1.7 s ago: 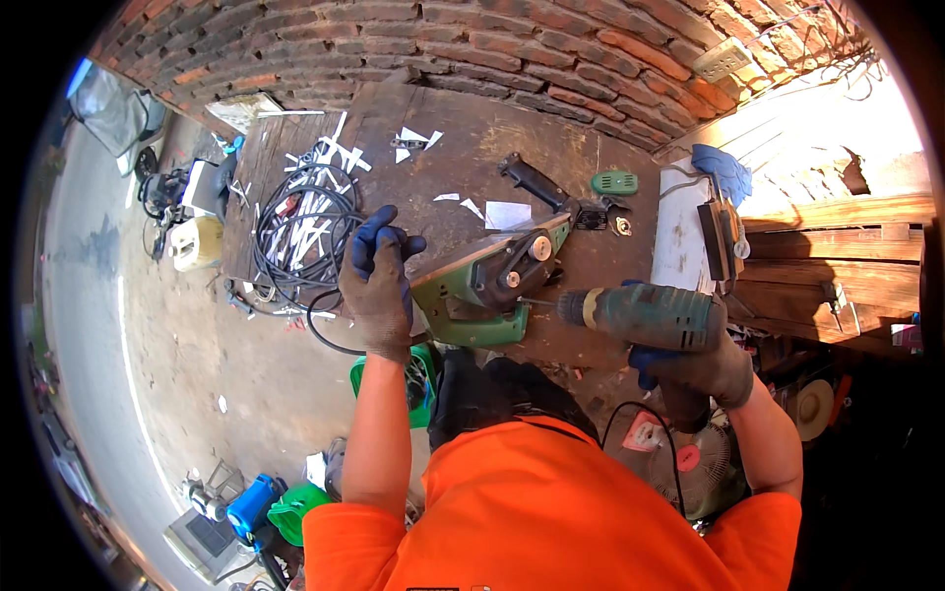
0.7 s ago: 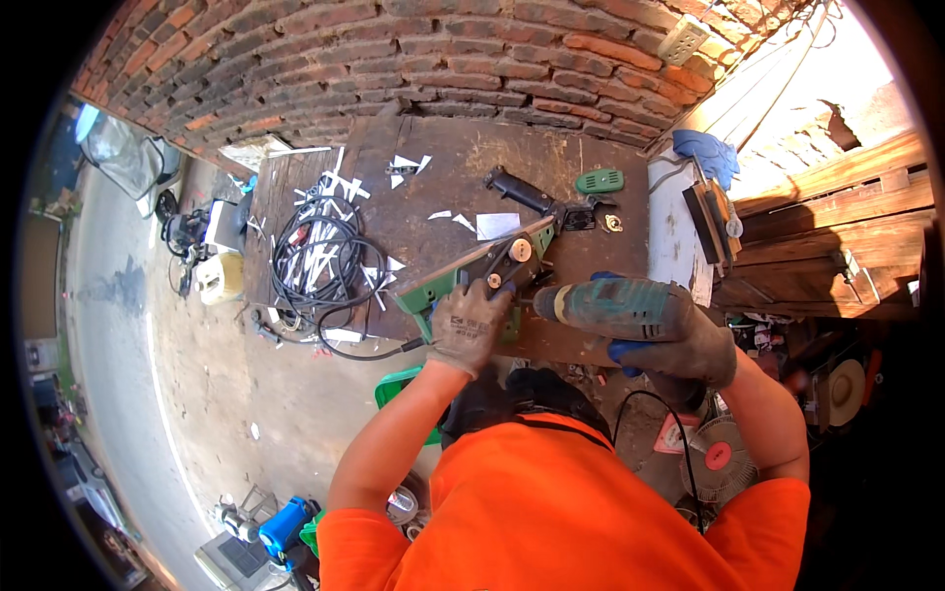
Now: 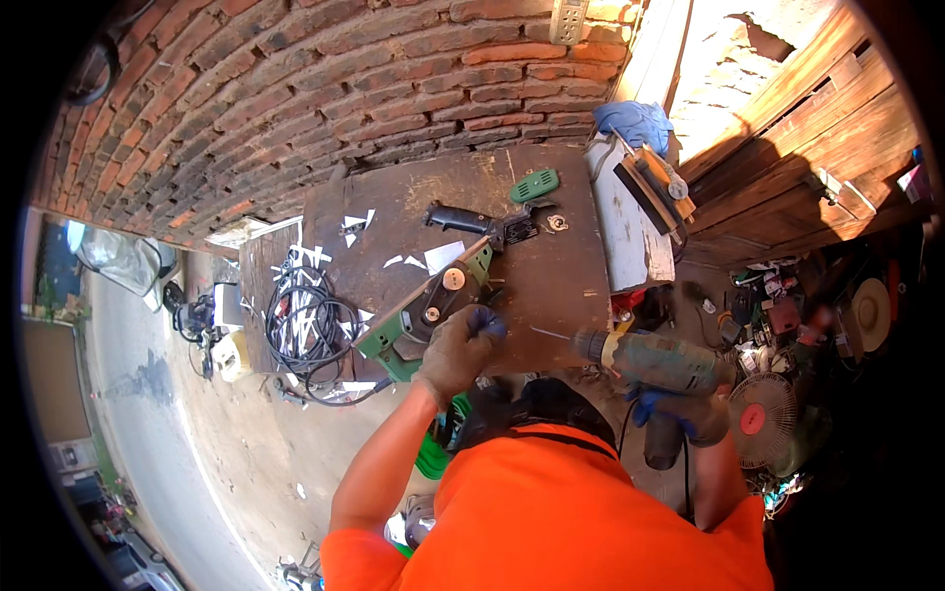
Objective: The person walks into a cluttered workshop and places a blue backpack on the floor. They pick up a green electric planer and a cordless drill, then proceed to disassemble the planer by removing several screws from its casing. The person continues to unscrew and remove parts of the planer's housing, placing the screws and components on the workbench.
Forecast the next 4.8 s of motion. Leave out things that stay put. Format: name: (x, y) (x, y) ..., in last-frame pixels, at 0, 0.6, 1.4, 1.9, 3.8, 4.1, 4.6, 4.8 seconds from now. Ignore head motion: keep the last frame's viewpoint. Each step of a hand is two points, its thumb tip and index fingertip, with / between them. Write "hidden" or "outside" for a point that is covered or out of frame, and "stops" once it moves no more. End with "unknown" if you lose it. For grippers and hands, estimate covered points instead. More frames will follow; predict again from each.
teal cordless drill: (660, 363) (688, 391) (555, 313) (530, 291) (515, 268) (529, 275) (535, 279) (515, 268)
green electric planer: (425, 310) (425, 310) (442, 314) (445, 312) (456, 316) stops
left hand: (494, 332)/(492, 326) (543, 253)/(534, 233) (439, 332)/(420, 284) (454, 327)/(428, 285) (425, 361)/(422, 296) stops
right hand: (651, 406)/(640, 364) (676, 422)/(669, 389) (552, 364)/(539, 304) (528, 342)/(512, 289) (530, 306)/(482, 272) (536, 334)/(499, 265) (537, 330)/(493, 274) (532, 316)/(480, 261)

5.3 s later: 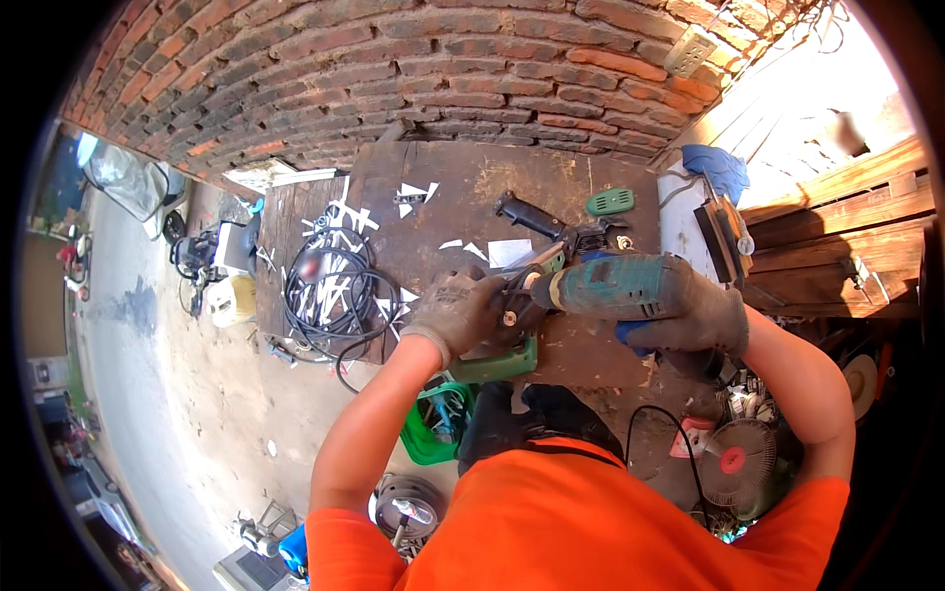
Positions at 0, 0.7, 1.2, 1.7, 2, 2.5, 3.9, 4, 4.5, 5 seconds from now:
teal cordless drill: (617, 288) (644, 292) (725, 356) (729, 382) (726, 390) (702, 385) (649, 329) (648, 311) (636, 315) (665, 349)
green electric planer: (502, 313) (491, 306) (488, 306) (490, 307) (480, 303) (480, 309) (498, 317) (499, 315) (497, 309) (511, 321)
left hand: (495, 307)/(496, 283) (493, 307)/(491, 291) (489, 299)/(484, 288) (508, 285)/(505, 268) (603, 282)/(587, 275) (567, 338)/(552, 302) (537, 321)/(518, 272) (537, 320)/(518, 272) (533, 326)/(513, 261) (511, 365)/(492, 283)
right hand: (629, 344)/(602, 284) (646, 349)/(625, 293) (712, 390)/(703, 356) (715, 409)/(713, 378) (710, 416)/(708, 386) (686, 418)/(686, 374) (658, 359)/(629, 305) (657, 348)/(631, 305) (651, 357)/(626, 291) (648, 397)/(629, 342)

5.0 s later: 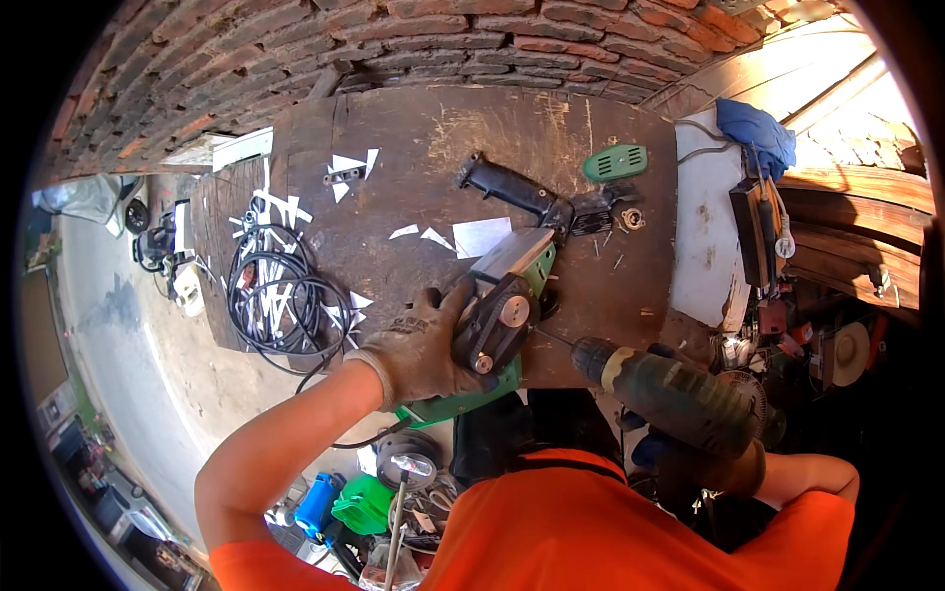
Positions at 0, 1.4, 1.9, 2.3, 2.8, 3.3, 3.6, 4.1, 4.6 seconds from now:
teal cordless drill: (679, 399) (680, 374) (656, 378) (704, 415) (720, 435) (689, 373) (659, 350) (638, 342) (670, 311)
green electric planer: (487, 325) (476, 324) (457, 324) (456, 303) (438, 306) (453, 316) (460, 321) (465, 324) (471, 322)
left hand: (489, 397)/(458, 280) (475, 379)/(443, 263) (515, 318)/(527, 290) (517, 305)/(513, 285) (592, 253)/(587, 228) (498, 308)/(487, 236) (502, 308)/(508, 260) (499, 326)/(477, 247) (438, 369)/(432, 298)
right hand: (651, 451)/(638, 392) (662, 434)/(654, 352) (646, 437)/(631, 381) (682, 461)/(686, 401) (700, 464)/(706, 426) (676, 420)/(677, 356) (646, 400)/(636, 336) (655, 379)/(635, 292) (675, 359)/(645, 291)

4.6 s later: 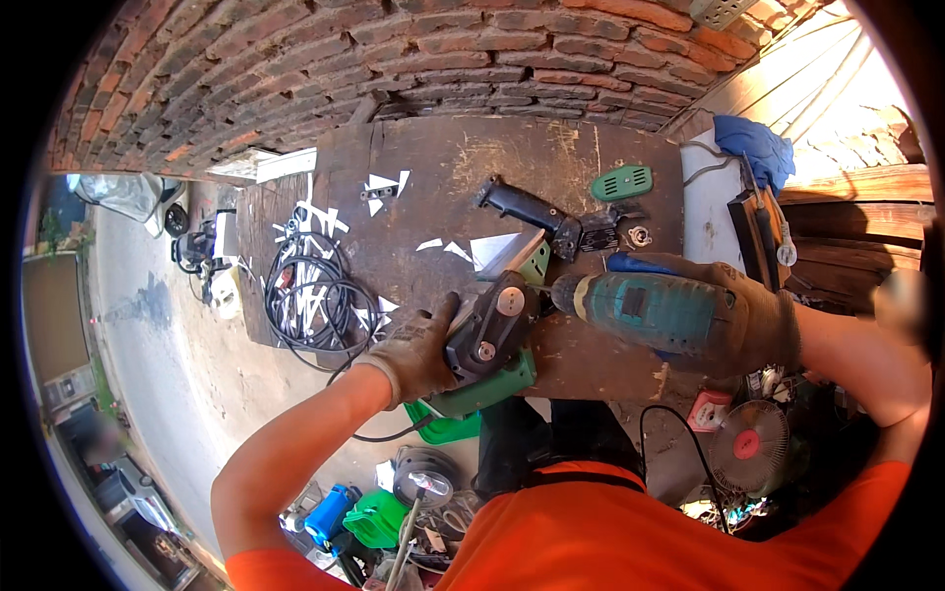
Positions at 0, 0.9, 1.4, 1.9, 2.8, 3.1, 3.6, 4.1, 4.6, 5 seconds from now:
teal cordless drill: (657, 312) (663, 312) (644, 287) (653, 286) (618, 339) (612, 345) (620, 338) (626, 346) stops
green electric planer: (487, 331) (489, 334) (482, 327) (491, 345) (475, 337) (475, 337) (475, 337) (475, 337) (474, 334) (445, 329)
left hand: (453, 371)/(452, 307) (466, 385)/(446, 296) (455, 375)/(452, 277) (527, 284)/(523, 260) (599, 265)/(578, 255) (617, 267)/(591, 265) (337, 380)/(334, 356) (359, 408)/(340, 384) (483, 408)/(487, 378) (432, 356)/(420, 329)
right hand: (668, 362)/(628, 289) (682, 364)/(634, 298) (657, 344)/(641, 309) (653, 345)/(639, 316) (598, 378)/(624, 321) (592, 384)/(624, 322) (610, 376)/(640, 315) (534, 393)/(544, 350) (512, 385)/(501, 349) (512, 315)/(495, 335)

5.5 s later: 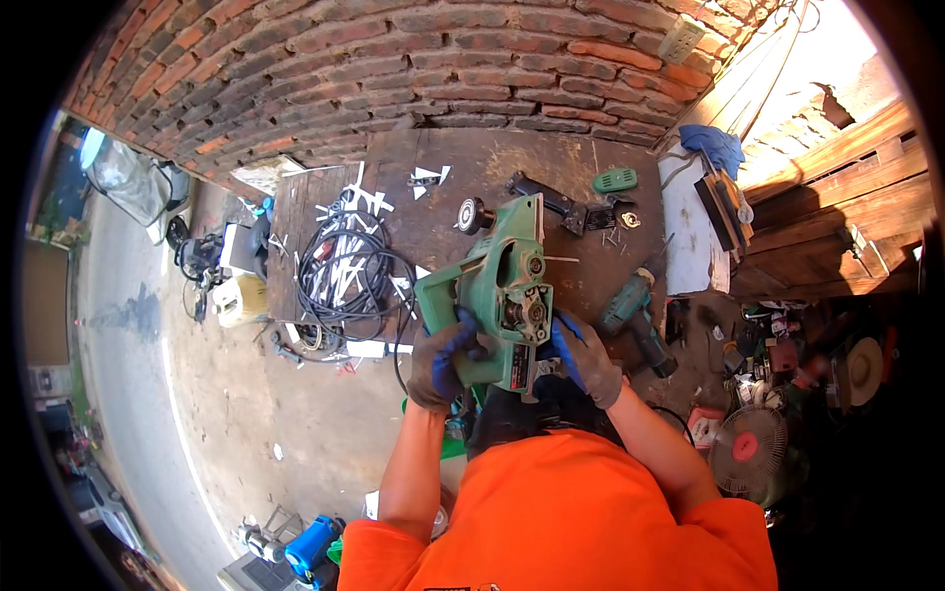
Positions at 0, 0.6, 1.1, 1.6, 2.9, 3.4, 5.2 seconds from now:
green electric planer: (496, 295) (478, 312) (481, 315) (477, 305) (469, 319) (468, 320) (502, 298)
left hand: (464, 327)/(468, 311) (471, 361)/(462, 345) (494, 378)/(482, 359) (437, 335)/(444, 322) (437, 351)/(450, 342) (439, 349)/(452, 343) (437, 318)/(460, 316)
right hand: (549, 341)/(544, 314) (539, 356)/(531, 334) (548, 349)/(532, 338) (490, 345)/(509, 297) (498, 380)/(507, 347) (498, 380)/(506, 349) (501, 389)/(509, 381)

